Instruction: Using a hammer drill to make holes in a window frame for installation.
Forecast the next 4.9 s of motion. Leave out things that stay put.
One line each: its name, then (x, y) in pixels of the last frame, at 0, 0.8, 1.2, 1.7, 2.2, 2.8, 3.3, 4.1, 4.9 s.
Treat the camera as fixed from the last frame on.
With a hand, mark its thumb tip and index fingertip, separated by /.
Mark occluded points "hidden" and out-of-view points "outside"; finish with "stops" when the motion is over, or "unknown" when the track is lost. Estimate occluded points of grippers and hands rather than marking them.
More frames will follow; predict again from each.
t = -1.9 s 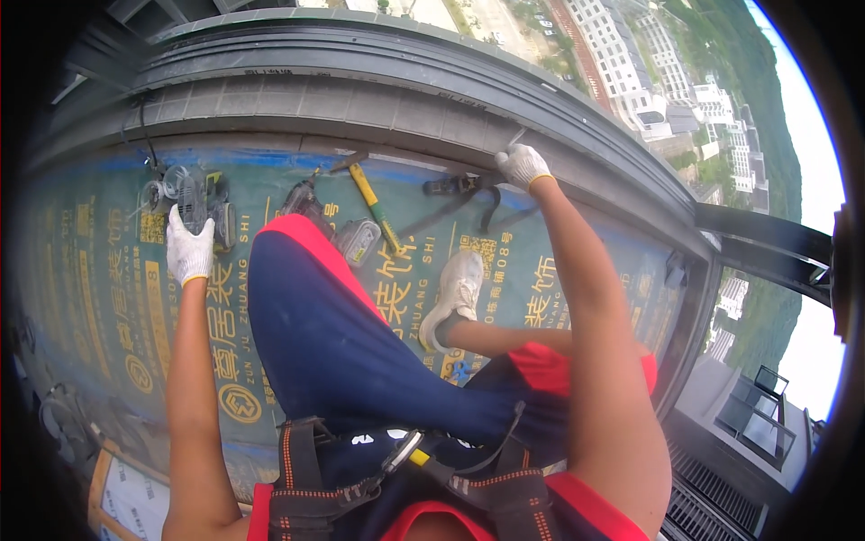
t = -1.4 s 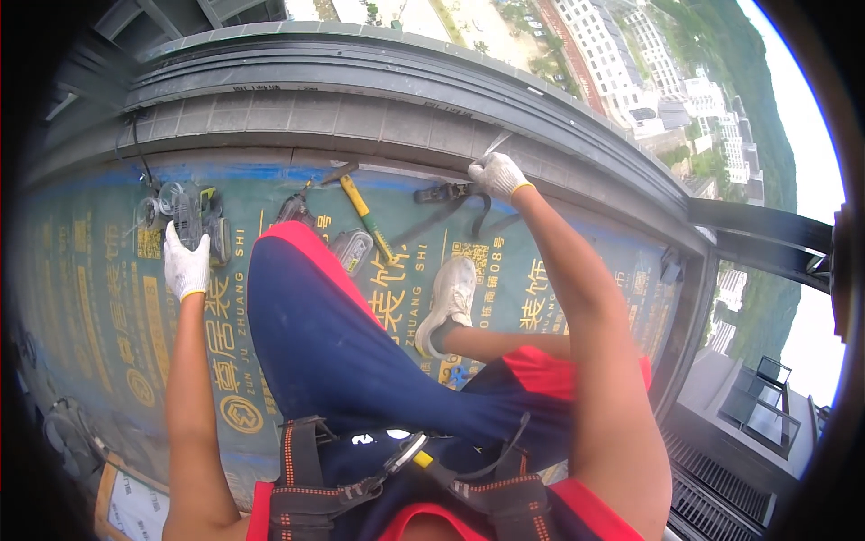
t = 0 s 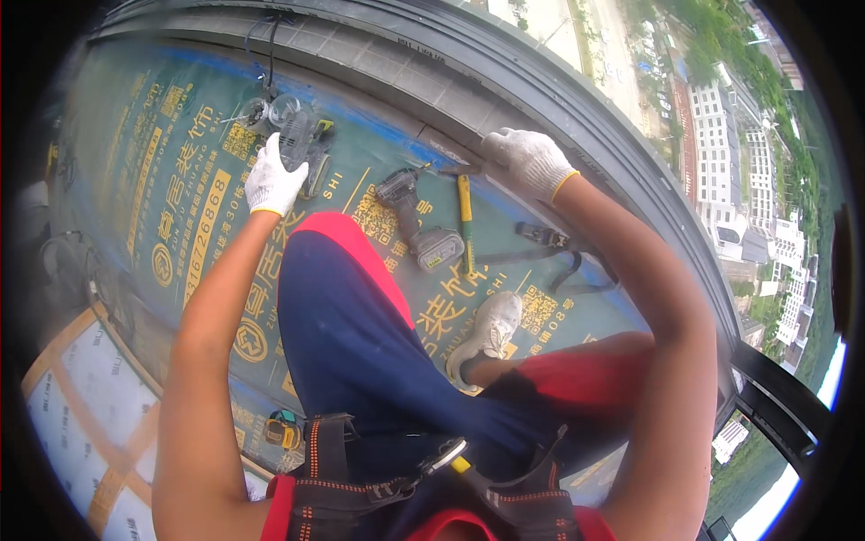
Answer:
dark cordless hammer drill: (301, 142) (320, 148) (377, 97) outside outside outside outside outside outside
left hand: (308, 164)/(278, 133) (325, 174)/(296, 157) (362, 129)/(335, 92) outside (661, 8)/outside outside outside outside outside
right hand: (497, 164)/(502, 156) (527, 179)/(524, 166) (537, 166)/(531, 152) unknown

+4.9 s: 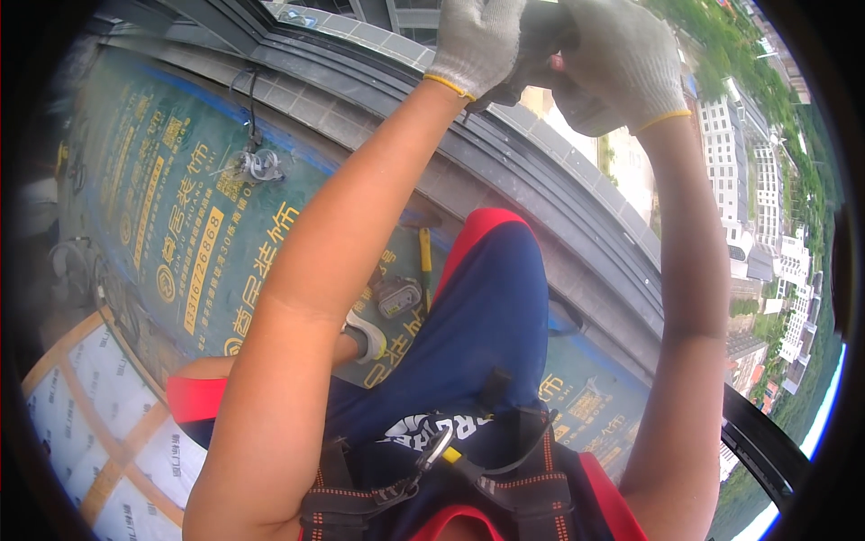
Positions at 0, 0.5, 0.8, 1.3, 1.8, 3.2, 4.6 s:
dark cordless hammer drill: (539, 45) (540, 46) (536, 50) (535, 53) (529, 67) stops
left hand: outside/(533, 4) outside/(537, 5) outside/(532, 6) outside/(533, 10) outside/(533, 10) outside/(530, 22) (515, 2)/(529, 25)
right hand: (586, 43)/(587, 23) (583, 45)/(586, 24) (579, 44)/(581, 25) (576, 49)/(582, 30) (568, 44)/(578, 33) (568, 58)/(579, 35) (563, 62)/(576, 42)

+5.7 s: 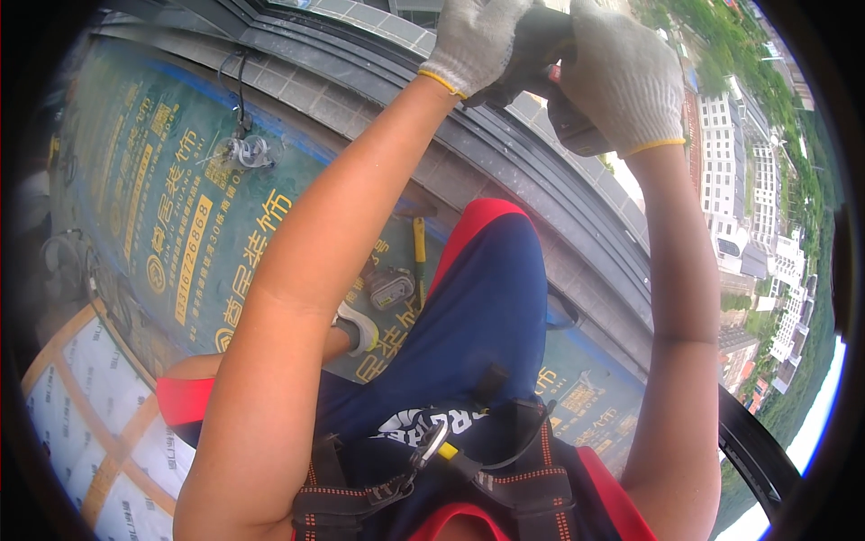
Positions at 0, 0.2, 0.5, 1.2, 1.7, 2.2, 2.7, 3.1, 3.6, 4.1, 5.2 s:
dark cordless hammer drill: (537, 51) (536, 51) (539, 54) (568, 75) (517, 78) (524, 70) (523, 56) outside (570, 18) (576, 27) (526, 88)
left hand: outside/(538, 14) outside/(540, 14) outside/(544, 14) (554, 11)/(556, 22) (402, 51)/(395, 35) (397, 55)/(392, 40) (394, 55)/(389, 41) (404, 56)/(399, 38) (395, 54)/(390, 38) stops
right hand: (582, 54)/(594, 35) (582, 54)/(592, 36) (574, 61)/(589, 39) (573, 85)/(571, 72) (547, 93)/(553, 95) (545, 81)/(553, 83) (541, 60)/(559, 71) unknown

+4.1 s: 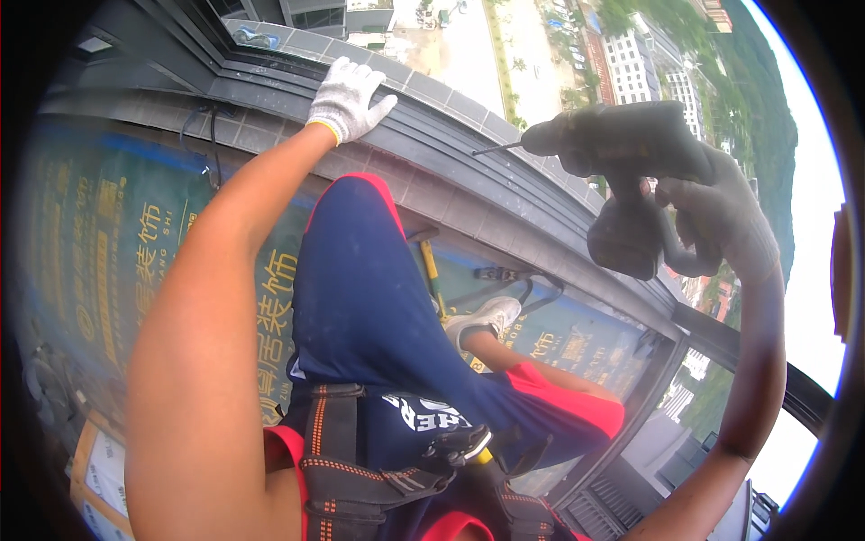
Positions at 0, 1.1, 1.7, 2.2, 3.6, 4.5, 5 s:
dark cordless hammer drill: (624, 153) (548, 153) (546, 152) (547, 151) (538, 151) stops
right hand: (662, 182)/(661, 175) (571, 172)/(578, 173) (569, 174)/(576, 174) (572, 174)/(578, 174) (563, 171)/(570, 170) stops

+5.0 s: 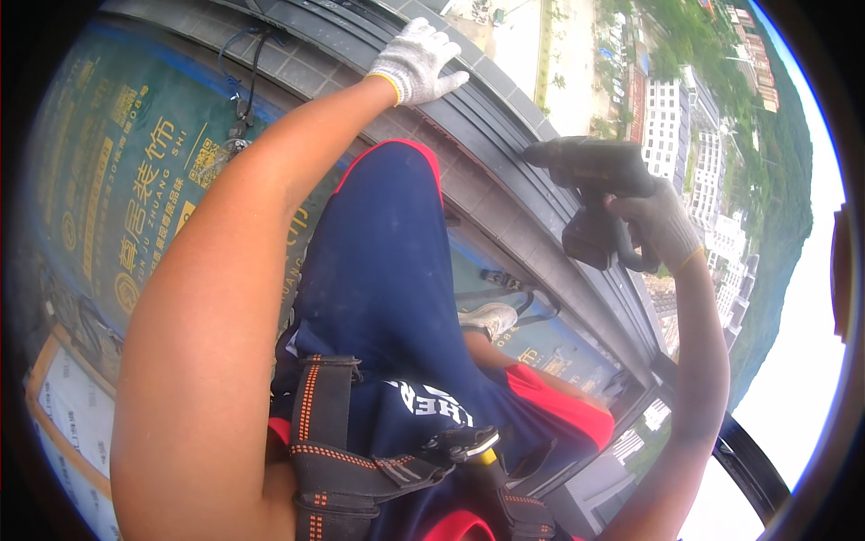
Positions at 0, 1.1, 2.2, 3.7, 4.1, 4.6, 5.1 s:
dark cordless hammer drill: (595, 174) (617, 178) (640, 281) (553, 266) (542, 263) (530, 249) (525, 247)
long silver screw: hidden hidden hidden hidden hidden (419, 153) (441, 164)
left hand: (464, 75)/(452, 51) (458, 74)/(448, 50) (447, 61)/(442, 47) (231, 162)/(227, 156) (221, 156)/(217, 151) (392, 142)/(393, 139) (429, 161)/(426, 150)
right hand: (615, 203)/(618, 201) (640, 209)/(640, 208) (661, 353)/(670, 318) (577, 323)/(577, 294) (565, 308)/(555, 296) (546, 281)/(539, 277) (541, 280)/(534, 271)

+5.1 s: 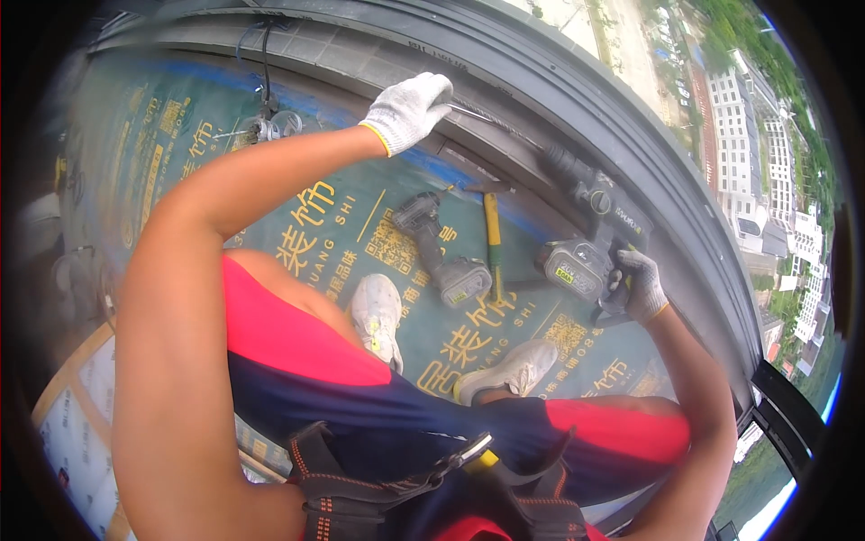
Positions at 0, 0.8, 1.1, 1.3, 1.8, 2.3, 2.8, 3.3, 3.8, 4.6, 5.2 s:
long silver screw: (466, 111) (479, 115) (479, 115) (480, 115) (482, 117) (480, 117) (481, 117) (480, 117) (482, 119) (480, 128) (383, 170)

